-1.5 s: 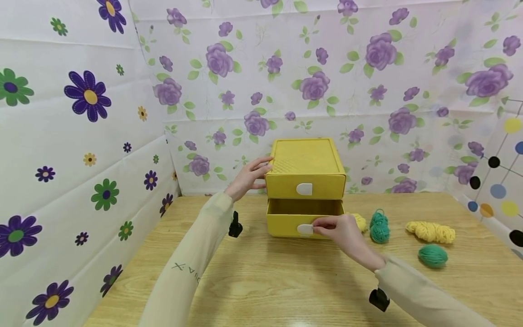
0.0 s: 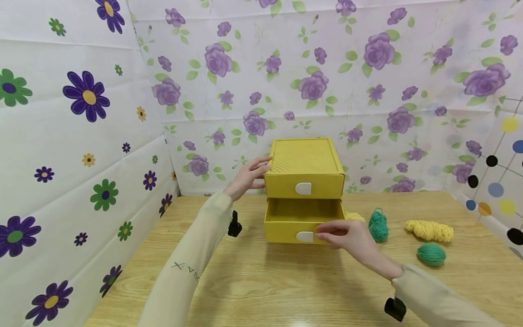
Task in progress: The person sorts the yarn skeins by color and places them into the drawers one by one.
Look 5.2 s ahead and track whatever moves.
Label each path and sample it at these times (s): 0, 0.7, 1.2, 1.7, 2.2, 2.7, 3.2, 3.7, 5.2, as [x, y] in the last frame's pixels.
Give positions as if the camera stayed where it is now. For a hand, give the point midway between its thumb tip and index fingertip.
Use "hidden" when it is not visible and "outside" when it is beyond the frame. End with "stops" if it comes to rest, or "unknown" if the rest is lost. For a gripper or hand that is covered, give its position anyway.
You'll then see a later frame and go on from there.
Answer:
loose teal yarn skein: [378, 225] [378, 225] [378, 225] [378, 225] [378, 225] [378, 225] [377, 226] [379, 225] [378, 195]
right hand: [314, 231] [344, 204] [364, 196] [373, 201] [373, 211] [371, 218] [370, 222] [374, 222] [377, 193]

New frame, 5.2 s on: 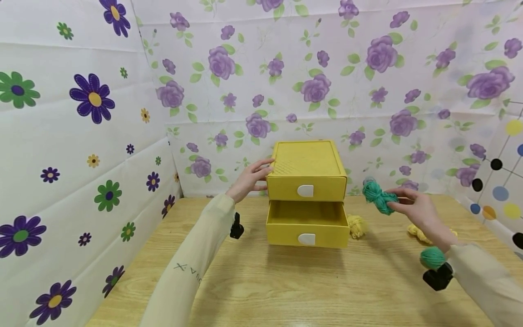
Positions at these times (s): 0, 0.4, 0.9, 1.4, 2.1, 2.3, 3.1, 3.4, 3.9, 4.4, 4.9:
loose teal yarn skein: [380, 197] [381, 197] [370, 200] [350, 206] [321, 207] [311, 206] [292, 203] [289, 208] [283, 220] stops
right hand: [380, 196] [385, 196] [376, 195] [356, 200] [325, 201] [315, 201] [295, 199] [292, 200] [296, 200] [310, 197] [336, 195]

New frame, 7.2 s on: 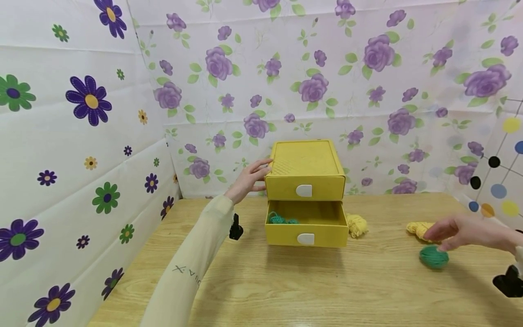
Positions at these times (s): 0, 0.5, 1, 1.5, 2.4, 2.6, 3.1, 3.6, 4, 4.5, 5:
oval teal yarn ball: [434, 257] [434, 257] [433, 257] [434, 258] [408, 232] [401, 227] [388, 214] [373, 207] [358, 206] [338, 206] [327, 208]
right hand: [423, 239] [424, 246] [423, 250] [423, 251] [401, 224] [394, 219] [382, 207] [369, 201] [354, 200] [335, 201] [322, 204]

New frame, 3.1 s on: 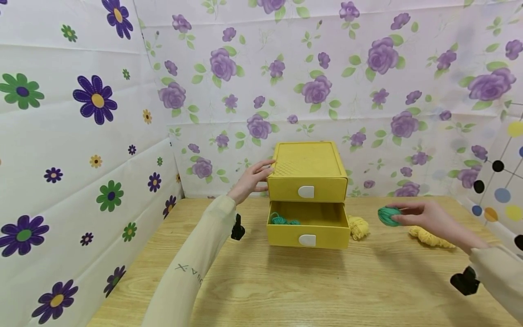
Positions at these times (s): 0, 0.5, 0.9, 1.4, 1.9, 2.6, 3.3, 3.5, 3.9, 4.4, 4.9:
oval teal yarn ball: [391, 216] [376, 209] [360, 207] [341, 207] [329, 209] [325, 222] stops
right hand: [384, 209] [371, 203] [357, 202] [337, 203] [324, 205] [323, 205] [324, 208] [321, 214] [316, 230] [315, 238] [311, 238]

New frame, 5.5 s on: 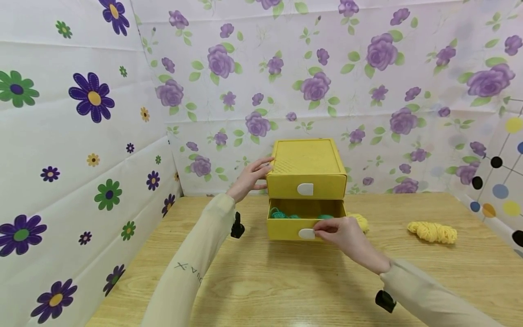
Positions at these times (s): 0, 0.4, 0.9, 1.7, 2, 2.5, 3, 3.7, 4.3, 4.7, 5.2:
yellow drawer with white handle: [307, 226] [307, 222] [306, 216] [306, 210] stops
yellow drawer with white handle: hidden hidden [305, 230] [305, 230] [305, 230] [305, 230] [305, 230] [305, 229] [305, 231] [305, 235] [305, 241]
right hand: [310, 230] [309, 224] [308, 216] [306, 210] [306, 210] [309, 216] [308, 226] [305, 227] [305, 231] [305, 237] [306, 244]

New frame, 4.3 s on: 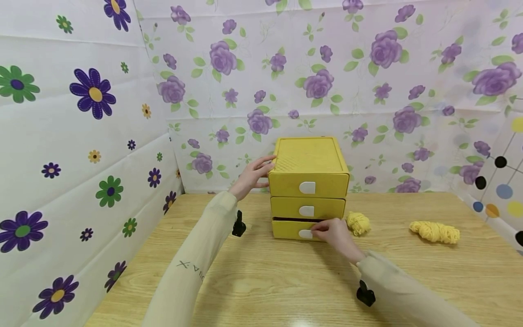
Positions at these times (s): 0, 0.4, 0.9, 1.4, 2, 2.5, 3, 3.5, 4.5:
yellow drawer with white handle: [306, 230] [307, 234] [307, 239] [307, 244] [308, 247] stops
right hand: [307, 230] [307, 236] [308, 243] [308, 247] [309, 251] [309, 253] [314, 244] [334, 229] [361, 207]

